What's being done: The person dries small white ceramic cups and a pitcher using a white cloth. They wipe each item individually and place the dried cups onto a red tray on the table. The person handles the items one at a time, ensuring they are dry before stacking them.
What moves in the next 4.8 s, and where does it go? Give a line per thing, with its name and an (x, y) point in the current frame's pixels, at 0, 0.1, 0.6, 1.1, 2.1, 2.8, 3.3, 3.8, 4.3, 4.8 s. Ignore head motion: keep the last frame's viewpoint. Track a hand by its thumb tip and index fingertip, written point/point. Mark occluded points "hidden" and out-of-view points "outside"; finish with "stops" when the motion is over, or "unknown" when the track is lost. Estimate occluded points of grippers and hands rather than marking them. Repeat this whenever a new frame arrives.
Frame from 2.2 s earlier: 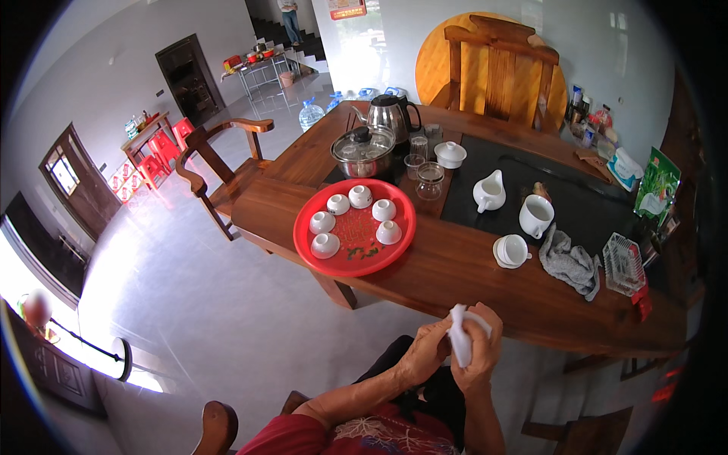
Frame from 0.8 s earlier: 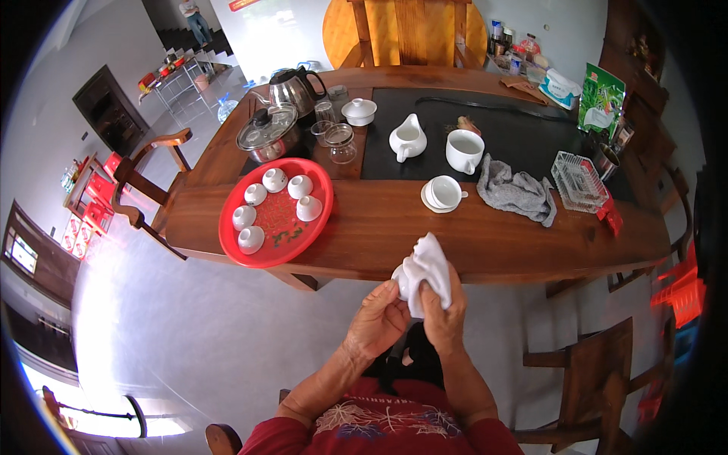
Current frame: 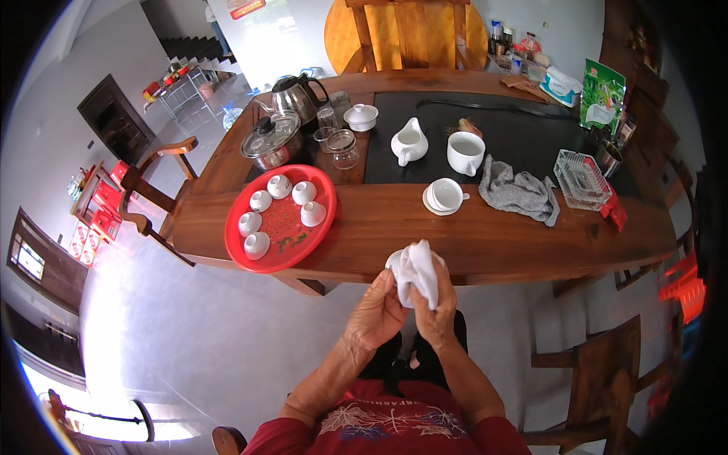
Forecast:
white cloth: (416, 273) (399, 291) (429, 274) (409, 302) (404, 311) (417, 306) (386, 318) (420, 295) (411, 300) (415, 310)
small white ceramic cup: (395, 264) (400, 259) hidden hidden (400, 292) (397, 291) (399, 296) (402, 300) (397, 296) (387, 288)
left hand: (383, 273)/(400, 262) (381, 273)/(404, 264) (389, 277)/(406, 263) (379, 275)/(403, 265) (379, 277)/(402, 288) (382, 277)/(392, 280) (401, 302)/(404, 290) (405, 301)/(397, 286) (401, 295)/(405, 286) (394, 299)/(380, 273)
right hand: (412, 282)/(419, 255) (396, 293)/(404, 273) (425, 285)/(431, 258) (411, 315)/(405, 293) (401, 321)/(398, 304) (407, 311)/(414, 291) (398, 308)/(395, 299) (400, 308)/(409, 287) (407, 301)/(416, 284) (397, 321)/(397, 299)

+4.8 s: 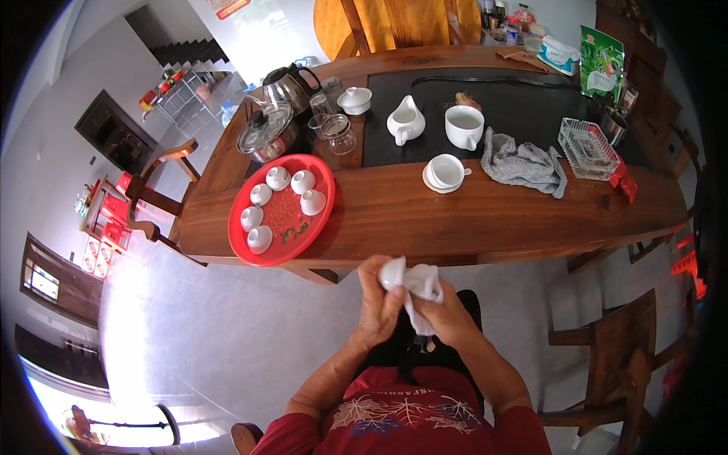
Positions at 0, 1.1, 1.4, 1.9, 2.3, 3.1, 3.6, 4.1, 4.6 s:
white cloth: (423, 293) (406, 293) (409, 303) (402, 317) (399, 271) (423, 307) (429, 301) (437, 298) (454, 299)
small white ceramic cup: (391, 273) (389, 276) (390, 278) (383, 273) (352, 256) (296, 225) (303, 224) stops
left hand: (399, 283)/(384, 258) (388, 281)/(391, 262) (384, 281)/(394, 262) (370, 269)/(381, 257) (388, 280)/(401, 266) (310, 231)/(290, 217) (307, 232)/(302, 210) (299, 234)/(289, 202) (444, 192)/(436, 150)
right hand: (405, 307)/(403, 283) (410, 303)/(398, 285) (405, 318)/(394, 297) (405, 326)/(395, 301) (392, 281)/(400, 255) (424, 303)/(420, 292) (428, 295)/(426, 285) (438, 293)/(435, 283) (454, 295)/(454, 285)

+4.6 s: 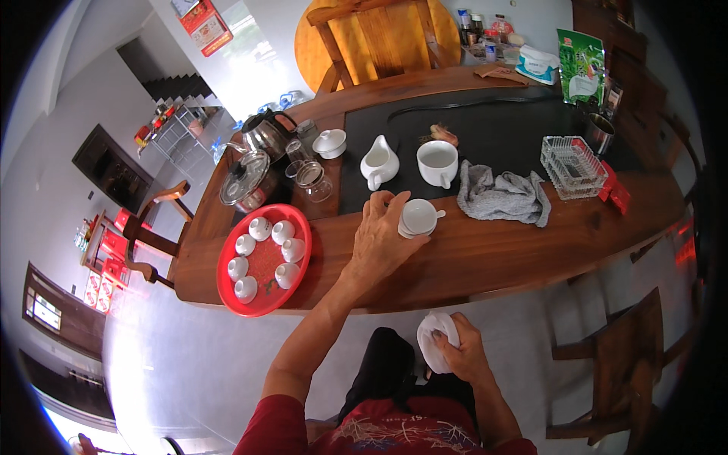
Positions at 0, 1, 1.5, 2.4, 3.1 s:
white cloth: (436, 340) (401, 296) (395, 315) (397, 333) (373, 338)
small white ceramic cup: (419, 216) hidden hidden hidden (374, 307)
left hand: (419, 235)/(407, 195) (388, 294)/(398, 280) (379, 304)/(396, 295) (405, 345)/(417, 334) (364, 315)/(378, 312)
right hand: (436, 336)/(435, 326) (401, 304)/(409, 279) (390, 325)/(394, 302) (396, 339)/(389, 314) (363, 337)/(363, 322)

